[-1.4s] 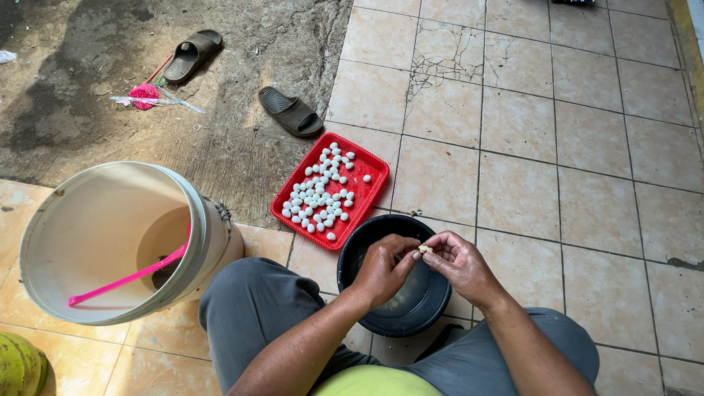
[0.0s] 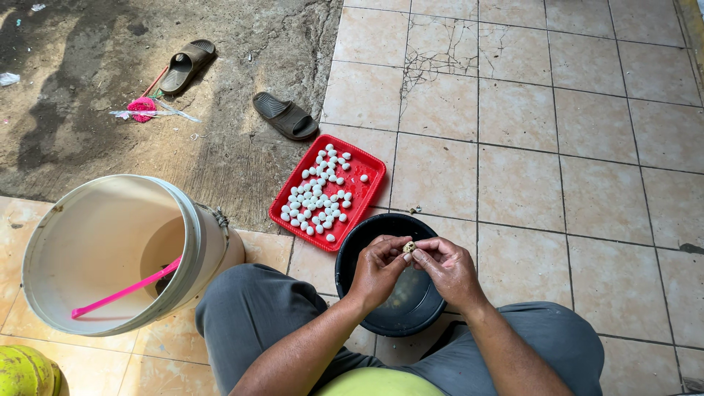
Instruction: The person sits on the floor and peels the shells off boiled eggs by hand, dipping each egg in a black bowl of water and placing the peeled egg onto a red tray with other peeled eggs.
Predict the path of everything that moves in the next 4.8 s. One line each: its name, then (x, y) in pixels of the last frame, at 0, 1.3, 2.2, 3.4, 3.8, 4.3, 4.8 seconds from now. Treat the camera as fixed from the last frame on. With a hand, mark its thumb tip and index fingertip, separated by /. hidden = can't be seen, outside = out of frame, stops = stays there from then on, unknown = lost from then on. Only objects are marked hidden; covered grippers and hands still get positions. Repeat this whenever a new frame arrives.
left hand: (410, 254)/(412, 239) (404, 255)/(409, 243) (395, 247)/(405, 242) (398, 248)/(404, 237) (408, 262)/(407, 247) (401, 252)/(406, 238) (402, 255)/(410, 243)

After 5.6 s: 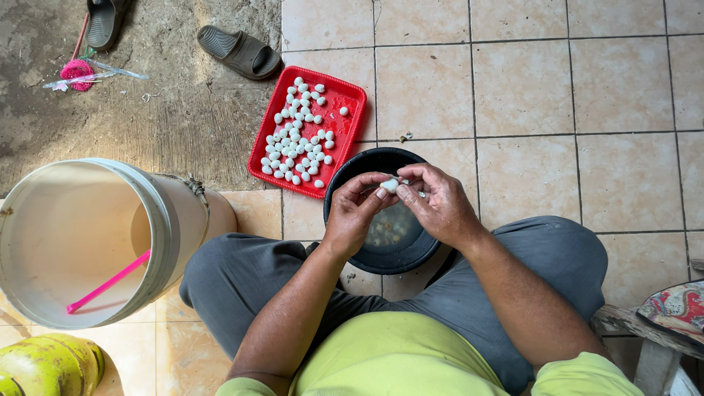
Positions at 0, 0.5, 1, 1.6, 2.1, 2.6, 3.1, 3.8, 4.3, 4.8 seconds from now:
left hand: (384, 191)/(388, 179) (396, 202)/(397, 189) (391, 200)/(393, 188) (396, 205)/(399, 193) (387, 197)/(390, 181) (398, 203)/(401, 185) (391, 199)/(395, 188) (389, 196)/(399, 183) (377, 185)/(387, 177) (384, 190)/(387, 185)
right hand: (402, 190)/(399, 176) (406, 181)/(403, 175) (405, 189)/(401, 177) (407, 188)/(404, 177) (401, 196)/(399, 187) (408, 189)/(406, 183) (403, 192)/(402, 185) (411, 184)/(407, 180) (423, 175)/(416, 176) (395, 193)/(394, 184)

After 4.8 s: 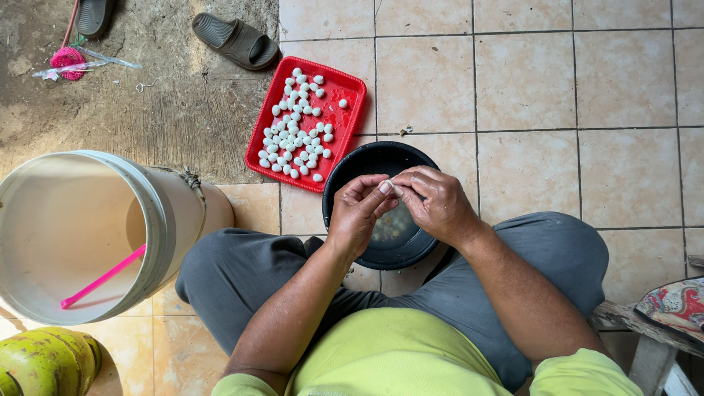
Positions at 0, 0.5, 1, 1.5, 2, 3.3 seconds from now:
left hand: (384, 185)/(387, 180) (394, 194)/(389, 185) (382, 185)/(387, 174) (387, 191)/(385, 178) (396, 195)/(391, 181) (398, 202)/(398, 182)
right hand: (395, 189)/(394, 180) (401, 194)/(397, 177) (417, 173)/(414, 168) (402, 186)/(404, 178) (405, 185)/(408, 180) (404, 192)/(401, 183)

